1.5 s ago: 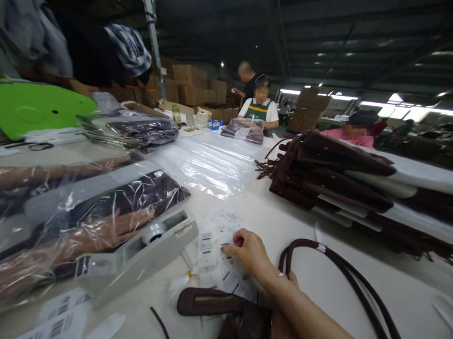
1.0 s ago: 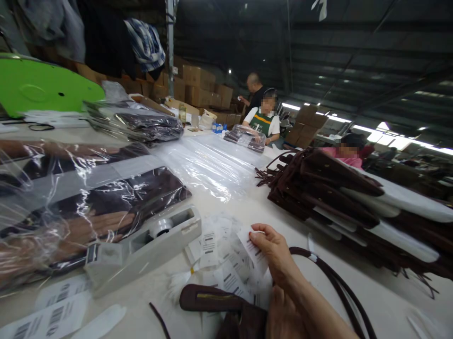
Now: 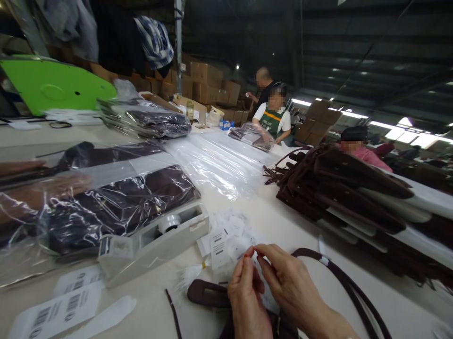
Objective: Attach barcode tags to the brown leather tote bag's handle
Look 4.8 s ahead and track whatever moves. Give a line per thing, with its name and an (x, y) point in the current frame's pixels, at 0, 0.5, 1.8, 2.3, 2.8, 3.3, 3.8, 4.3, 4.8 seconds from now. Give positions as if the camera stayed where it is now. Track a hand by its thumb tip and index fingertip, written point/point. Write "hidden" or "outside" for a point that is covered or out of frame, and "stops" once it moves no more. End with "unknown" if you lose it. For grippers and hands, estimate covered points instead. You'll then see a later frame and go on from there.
white barcode tag: (266, 287) (267, 284) (364, 297) outside outside outside outside outside outside
left hand: (250, 257)/(251, 251) (235, 261)/(239, 255) (218, 254)/(224, 255) (279, 289)/(269, 269) (290, 330)/(293, 335) outside/(300, 332) outside (280, 326)/(283, 338) outside
right hand: (263, 260)/(252, 252) (260, 253)/(259, 262) (371, 315)/(360, 310) outside outside outside outside outside outside

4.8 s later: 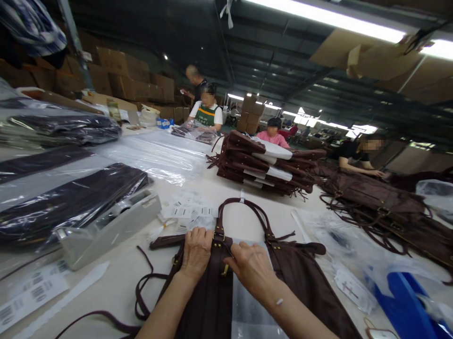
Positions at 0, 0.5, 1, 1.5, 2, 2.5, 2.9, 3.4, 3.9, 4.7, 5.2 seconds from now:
white barcode tag: (245, 273) (241, 291) (227, 290) (229, 285) (229, 283) (230, 282) (230, 281) (232, 280) (229, 276) (228, 279) (228, 283)
left hand: (207, 236)/(210, 238) (210, 249)/(211, 254) (224, 256)/(223, 253) (226, 258)/(226, 263) (224, 257)/(225, 261) (221, 255)/(226, 249) (215, 254)/(216, 245) (216, 251)/(219, 247) (219, 254)/(224, 254) (217, 256)/(222, 261) (217, 257)/(220, 265)
right hand: (229, 258)/(233, 257) (228, 258)/(230, 264) (230, 261)/(227, 262) (231, 255)/(226, 253) (229, 253)/(227, 258) (222, 255)/(220, 257) (225, 248)/(226, 253) (226, 250)/(223, 251) (229, 249)/(225, 252) (224, 251)/(222, 256) (222, 254)/(221, 260)

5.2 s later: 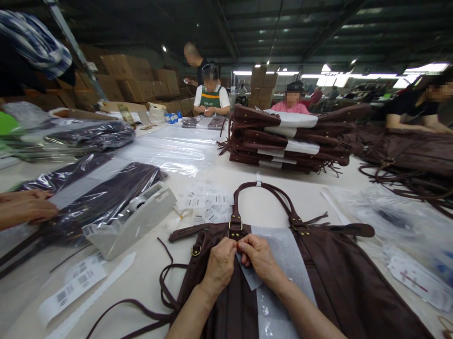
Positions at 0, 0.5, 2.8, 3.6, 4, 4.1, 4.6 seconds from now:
brown leather tote bag: (277, 287) (277, 287) (281, 304) (284, 289) (285, 280) (287, 282) (278, 284)
white barcode tag: (249, 271) (245, 269) (244, 257) stops
left hand: (234, 245)/(238, 253) (235, 246)/(241, 240) (207, 253)/(199, 248) (221, 249)/(219, 244) (221, 236)/(218, 232) (225, 239)/(222, 233) (216, 239)/(206, 223)
right hand: (239, 242)/(239, 248) (246, 244)/(237, 236) (395, 316)/(381, 297) (402, 292)/(396, 276) (364, 261)/(364, 258) (367, 263)/(360, 256) (360, 255)/(355, 235)

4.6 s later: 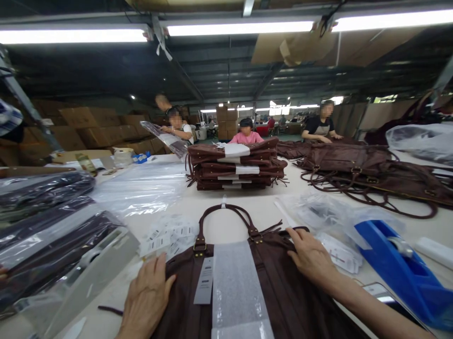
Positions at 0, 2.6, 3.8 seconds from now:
white logo hang tag with string: hidden (301, 286) (207, 328)
right hand: (289, 248)/(285, 232) (321, 289)/(302, 276) (196, 327)/(194, 328)

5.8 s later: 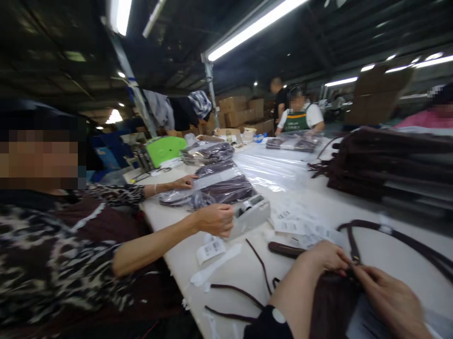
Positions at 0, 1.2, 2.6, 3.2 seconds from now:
white logo hang tag with string: hidden hidden (361, 319) (347, 289)
left hand: (297, 235)/(297, 236) (346, 265)/(351, 265) (332, 246)/(328, 245) (338, 266)/(330, 258)
right hand: (350, 263)/(349, 270) (355, 265)/(346, 271) (358, 287)/(348, 270) (357, 291)/(351, 285)

